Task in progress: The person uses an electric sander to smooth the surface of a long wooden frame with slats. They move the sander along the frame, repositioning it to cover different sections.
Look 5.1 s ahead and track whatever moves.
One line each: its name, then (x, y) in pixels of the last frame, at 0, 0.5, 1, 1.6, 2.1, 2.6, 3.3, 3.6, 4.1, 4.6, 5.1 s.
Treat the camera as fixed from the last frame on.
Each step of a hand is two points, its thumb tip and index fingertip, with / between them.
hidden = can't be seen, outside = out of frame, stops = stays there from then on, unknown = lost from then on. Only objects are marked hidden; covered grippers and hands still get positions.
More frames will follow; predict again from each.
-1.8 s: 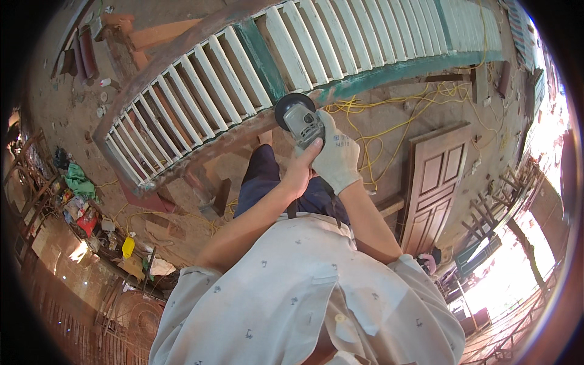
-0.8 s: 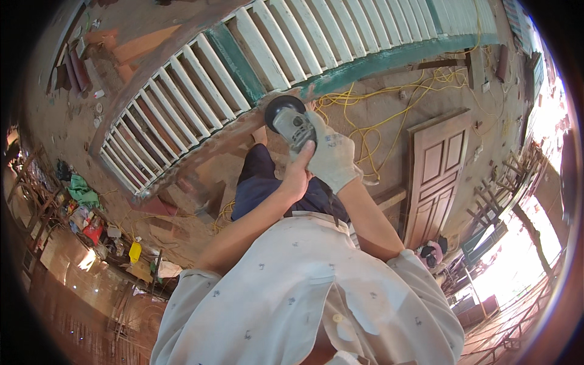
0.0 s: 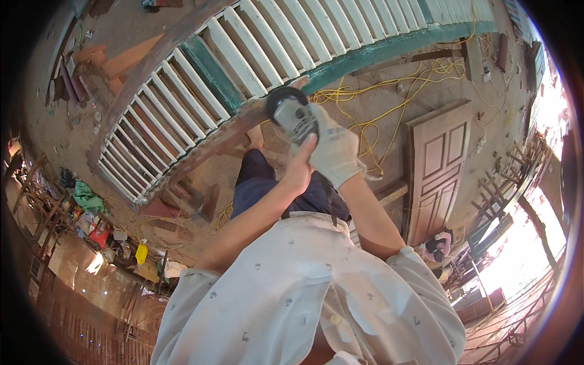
grey electric disc sander: (295, 117) (364, 85) (290, 117) (282, 123) (389, 75) (313, 116) (352, 91) (330, 97) (397, 70) (356, 85) (410, 70)
left hand: (309, 135)/(320, 128) (383, 103)/(387, 110) (306, 135)/(317, 127) (302, 139)/(312, 131) (403, 93)/(403, 101) (328, 132)/(338, 127) (365, 109)/(368, 106) (342, 114)/(350, 108) (409, 89)/(407, 94) (366, 101)/(370, 96) (421, 87)/(418, 93)
right hand: (304, 141)/(315, 107) (369, 107)/(383, 80) (303, 138)/(307, 105) (300, 143)/(303, 112) (383, 96)/(404, 75) (321, 140)/(331, 105) (359, 115)/(368, 82) (343, 121)/(345, 87) (397, 93)/(410, 67) (366, 107)/(371, 76) (411, 89)/(423, 66)

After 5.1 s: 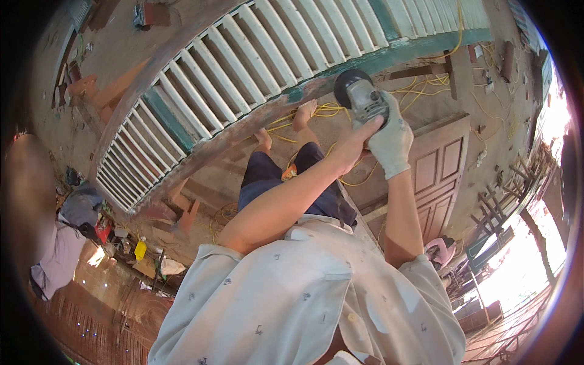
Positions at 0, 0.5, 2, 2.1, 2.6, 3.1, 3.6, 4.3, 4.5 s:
grey electric disc sander: (363, 99) (294, 121) (311, 114) (323, 106) (393, 80) (321, 113) (356, 90) (374, 85) (341, 99)
left hand: (374, 119)/(377, 122) (308, 138)/(318, 128) (322, 132)/(331, 127) (335, 124)/(342, 120) (410, 96)/(412, 104) (335, 127)/(345, 123) (372, 108)/(378, 106) (385, 104)/(386, 103) (358, 115)/(363, 111)
right hand: (361, 121)/(380, 93) (306, 145)/(311, 109) (319, 139)/(330, 104) (332, 133)/(344, 98) (394, 101)/(411, 78) (333, 133)/(341, 101) (362, 116)/(374, 82) (378, 109)/(387, 80) (354, 122)/(361, 90)

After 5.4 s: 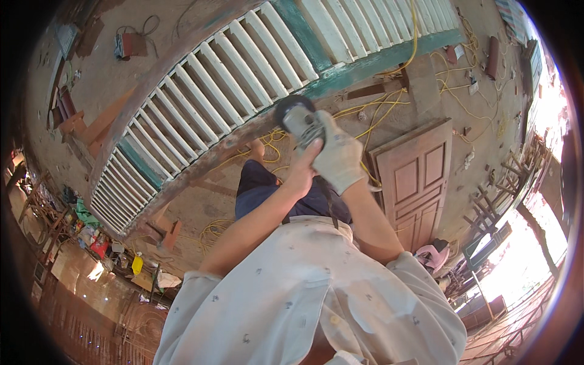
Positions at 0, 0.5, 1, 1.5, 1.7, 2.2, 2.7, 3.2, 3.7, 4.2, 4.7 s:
grey electric disc sander: (302, 123) (320, 116) (355, 97) (319, 114) (371, 90) (356, 96) (295, 130) (286, 132) (333, 105) (382, 92) (358, 131)
left hand: (316, 140)/(325, 136) (337, 133)/(342, 131) (367, 116)/(371, 121) (332, 130)/(338, 125) (383, 108)/(385, 113) (372, 115)/(375, 118) (311, 147)/(323, 142) (301, 147)/(313, 140) (349, 123)/(357, 126) (388, 116)/(392, 122) (252, 129)/(259, 126)
right hand: (313, 146)/(321, 114) (332, 138)/(341, 110) (355, 121)/(370, 94) (329, 136)/(338, 105) (373, 111)/(387, 88) (362, 118)/(375, 93) (307, 154)/(315, 120) (299, 152)/(303, 120) (339, 130)/(351, 99) (385, 112)/(399, 91) (347, 154)/(372, 129)

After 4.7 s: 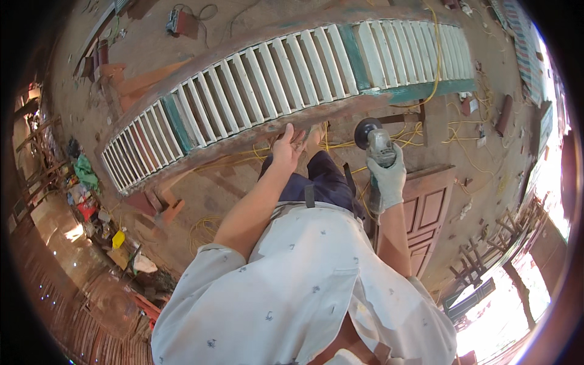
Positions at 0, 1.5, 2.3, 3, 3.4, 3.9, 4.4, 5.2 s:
grey electric disc sander: (379, 144) (450, 232) (476, 230) (451, 156) (364, 144) (342, 139) (359, 137) (348, 134)
yellow power cord: (439, 73) (439, 73) (488, 130) (452, 126) stops
left hand: (288, 126)/(292, 126) (345, 133)/(341, 129) (522, 115)/(520, 114) (461, 183)/(453, 175) (377, 158)/(378, 150) (349, 152)/(357, 144) (368, 151)/(369, 144) (358, 150)/(362, 144)
right hand: (367, 160)/(390, 145) (445, 236)/(451, 234) (478, 228)/(478, 224) (447, 170)/(459, 149) (369, 164)/(378, 134) (350, 158)/(355, 128) (360, 157)/(371, 129) (350, 157)/(362, 130)

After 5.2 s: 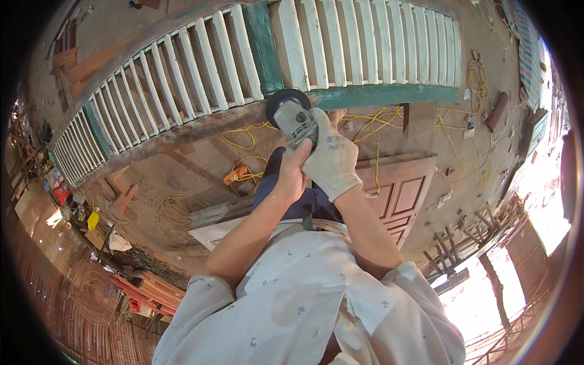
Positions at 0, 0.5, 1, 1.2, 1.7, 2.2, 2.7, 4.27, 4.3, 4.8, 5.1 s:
grey electric disc sander: (296, 120) (307, 126) (311, 124) (332, 123) (352, 121) (303, 129) (389, 119) (403, 122) (393, 119) (327, 123) (369, 116)
left hand: (306, 142)/(316, 133) (318, 147)/(326, 139) (322, 144)/(329, 132) (339, 142)/(345, 135) (364, 141)/(368, 137) (313, 149)/(325, 139) (399, 139)/(396, 135) (417, 141)/(415, 138) (407, 140)/(406, 136) (332, 139)/(343, 130) (383, 135)/(385, 127)
right hand: (294, 151)/(316, 115) (313, 151)/(328, 119) (318, 149)/(333, 115) (333, 149)/(350, 118) (350, 144)/(371, 117) (315, 152)/(327, 120) (383, 139)/(404, 117) (404, 143)/(421, 118) (394, 143)/(411, 116) (339, 143)/(346, 111) (375, 138)/(386, 109)

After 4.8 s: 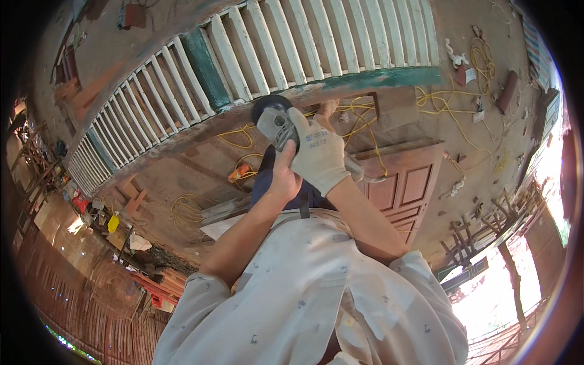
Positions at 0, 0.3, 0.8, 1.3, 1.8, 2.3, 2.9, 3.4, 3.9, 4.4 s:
grey electric disc sander: (279, 126) (324, 113) (325, 116) (399, 103) (357, 106) (355, 108) (385, 104) (422, 99) (373, 102) (427, 107)
left hand: (285, 141)/(302, 130) (338, 131)/(346, 122) (341, 133)/(348, 124) (409, 124)/(408, 122) (370, 125)/(375, 118) (373, 127)/(376, 119) (396, 124)/(396, 119) (433, 117)/(429, 120) (389, 122)/(387, 113) (438, 127)/(434, 128)
right hand: (290, 145)/(295, 112) (331, 136)/(343, 103) (334, 137)/(347, 104) (397, 125)/(414, 101) (362, 131)/(376, 99) (365, 132)/(378, 99) (392, 129)/(404, 101) (417, 117)/(436, 98) (382, 124)/(395, 96) (419, 128)/(443, 107)

